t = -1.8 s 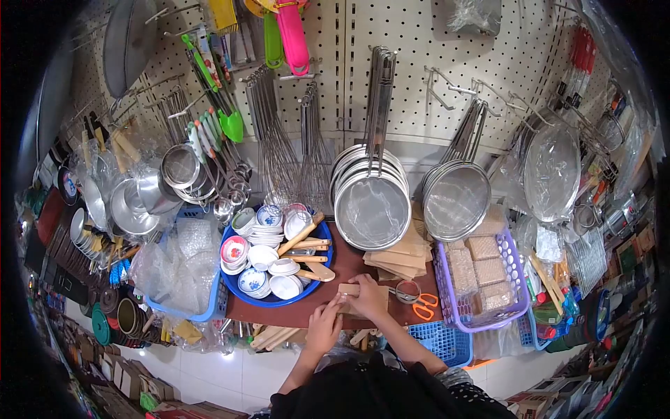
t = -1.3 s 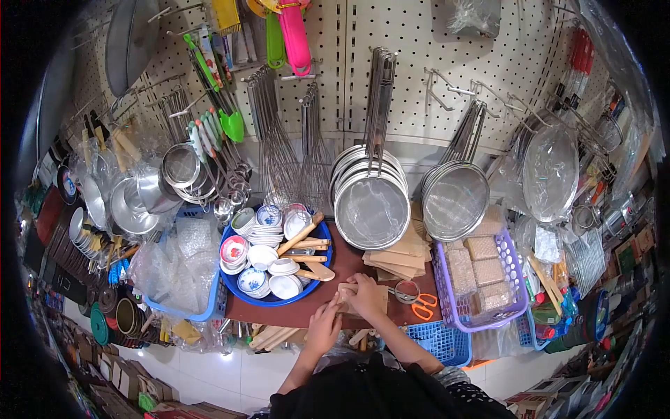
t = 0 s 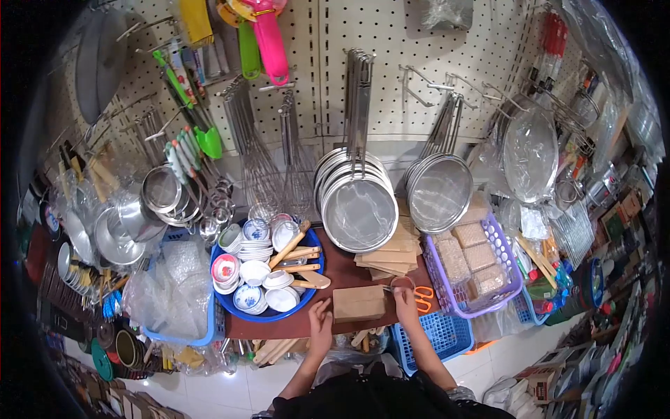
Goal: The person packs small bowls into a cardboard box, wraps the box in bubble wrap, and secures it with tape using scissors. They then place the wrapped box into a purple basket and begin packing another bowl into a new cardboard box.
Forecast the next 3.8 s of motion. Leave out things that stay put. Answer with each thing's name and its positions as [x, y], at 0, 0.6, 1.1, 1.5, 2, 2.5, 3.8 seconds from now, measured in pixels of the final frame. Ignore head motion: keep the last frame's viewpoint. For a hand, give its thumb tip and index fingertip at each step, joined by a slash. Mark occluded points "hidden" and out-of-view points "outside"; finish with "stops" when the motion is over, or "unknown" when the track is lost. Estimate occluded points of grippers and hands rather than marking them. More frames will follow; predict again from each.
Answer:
small cardboard box: [359, 304] [360, 306] [370, 300] [373, 297] [365, 301] [365, 291] [365, 300]
left hand: [329, 312]/[323, 299] [328, 306]/[331, 306] [355, 323]/[336, 289] [360, 317]/[347, 288] [352, 321]/[334, 284] [372, 303]/[352, 283] [369, 313]/[348, 284]
right hand: [394, 290]/[393, 289] [389, 305]/[385, 300] [396, 311]/[395, 287] [393, 295]/[393, 280] [380, 321]/[369, 284] [380, 298]/[377, 281] [375, 319]/[368, 278]

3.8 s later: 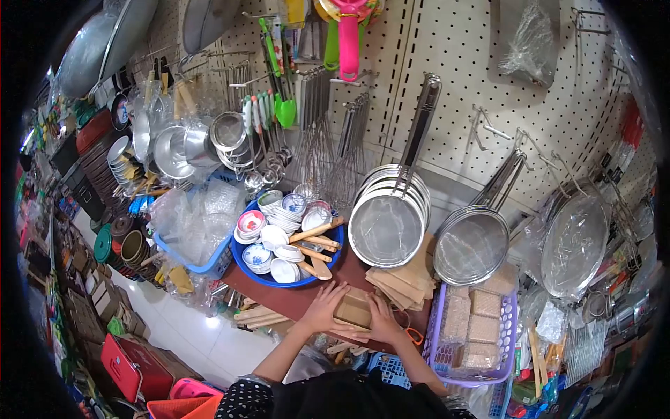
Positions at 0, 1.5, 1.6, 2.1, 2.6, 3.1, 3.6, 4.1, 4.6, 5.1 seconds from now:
pink-rimmed floral bowl: hidden [280, 261] [282, 262] [284, 264] [322, 284] [359, 302] [350, 315] stops
left hand: [351, 324]/[347, 289] [254, 250]/[257, 242] [255, 251]/[258, 244] [261, 253]/[257, 243] [301, 272]/[299, 269] [342, 295]/[339, 294] [338, 306]/[337, 302] [336, 310]/[339, 302] [336, 312]/[339, 307] [341, 307]/[343, 301]
right hand: [354, 333]/[368, 294] [283, 255]/[291, 252] [284, 256]/[291, 252] [289, 259]/[296, 257] [330, 284]/[334, 283] [373, 302]/[378, 299] [368, 315]/[369, 315] stops

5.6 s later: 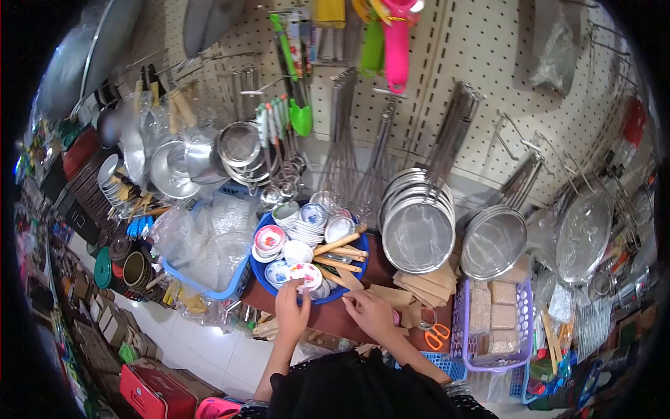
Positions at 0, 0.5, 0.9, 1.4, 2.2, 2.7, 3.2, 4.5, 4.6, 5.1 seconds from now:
white bowl with red and orange flowers: [306, 277] [306, 278] [307, 281] [320, 297] [399, 305] [388, 313] [384, 319] [379, 315] stops
left hand: [306, 292]/[303, 283] [290, 274]/[285, 270] [289, 277]/[287, 274] [300, 294]/[298, 291] [386, 303]/[385, 300] [374, 311]/[372, 309] [364, 322]/[362, 319] [364, 305]/[364, 298] [351, 304]/[351, 295] [280, 279]/[281, 273]
right hand: [346, 301]/[348, 296] [316, 279]/[323, 277] [319, 281]/[324, 279] [335, 300]/[339, 298] [413, 304]/[416, 301] [401, 308]/[404, 305] [400, 316]/[399, 315] [390, 308]/[388, 302] [377, 305]/[377, 299] [304, 288]/[303, 284]

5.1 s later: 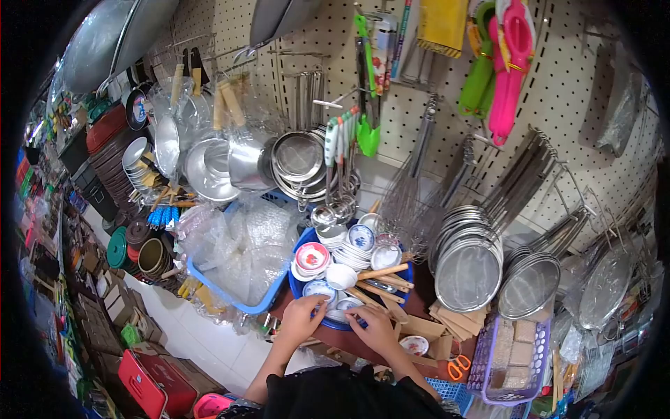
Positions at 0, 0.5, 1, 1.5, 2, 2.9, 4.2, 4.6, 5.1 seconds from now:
green-rimmed white bowl: hidden hidden hidden [320, 287] [338, 305] [431, 342] [415, 345] stops
left hand: [325, 306]/[326, 299] [297, 282]/[297, 274] [301, 280]/[302, 277] [305, 279]/[306, 271] [317, 297]/[320, 290] [424, 342]/[423, 338] [405, 341]/[400, 332] [393, 340]/[390, 339] [413, 350]/[408, 349]
right hand: [350, 318]/[349, 313] [310, 294]/[311, 286] [305, 288]/[311, 284] [318, 290]/[321, 282] [354, 312]/[356, 305] [447, 342]/[448, 336] [455, 339]/[457, 336] [448, 352]/[449, 352] [428, 353]/[434, 353]

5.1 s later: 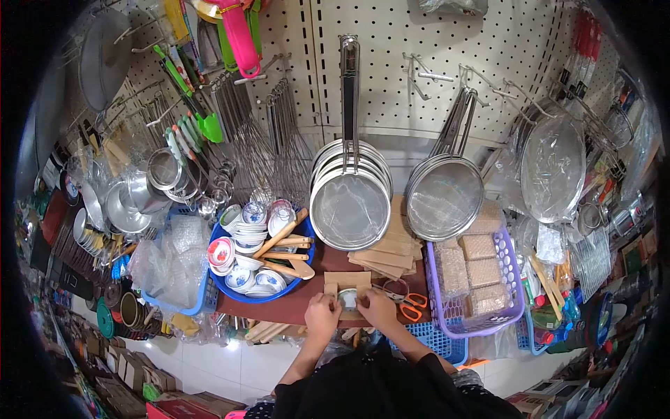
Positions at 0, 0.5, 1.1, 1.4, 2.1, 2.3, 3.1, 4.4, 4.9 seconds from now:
roll of clear tape: [396, 289] [396, 289] [396, 289] [396, 289] [396, 289] [396, 290] [352, 293] [338, 289] [336, 287]
left hand: [338, 303]/[333, 304] [338, 325]/[330, 299] [338, 302]/[322, 272] [337, 304]/[330, 283] [337, 302]/[333, 286] [339, 298]/[337, 285] [337, 287]/[340, 267] [327, 279]/[325, 266] [334, 286]/[336, 276]
right hand: [358, 302]/[366, 300] [360, 325]/[363, 302] [361, 297]/[377, 271] [358, 300]/[363, 275] [377, 296]/[377, 285] [393, 302]/[395, 295] [368, 317]/[365, 310] [352, 302]/[343, 304] [350, 305]/[342, 300]

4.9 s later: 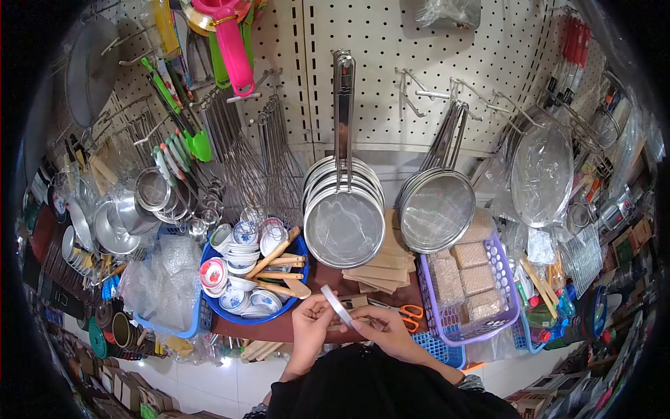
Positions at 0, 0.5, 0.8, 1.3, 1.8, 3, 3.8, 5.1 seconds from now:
roll of clear tape: [337, 307] [341, 318] [340, 325] [343, 323] [333, 326] [276, 344] [263, 333] [381, 345]
left hand: [333, 306]/[335, 296] [331, 313]/[339, 305] [319, 314]/[334, 315] [313, 317]/[330, 305] [307, 321]/[317, 316] [272, 344]/[274, 345] [282, 354]/[273, 352] [392, 360]/[388, 327]
right hand: [353, 324]/[344, 319] [352, 323]/[346, 320] [353, 335]/[344, 331] [354, 337]/[345, 328] [348, 341]/[339, 327] [282, 350]/[284, 351] [286, 338]/[286, 331] [402, 334]/[400, 331]

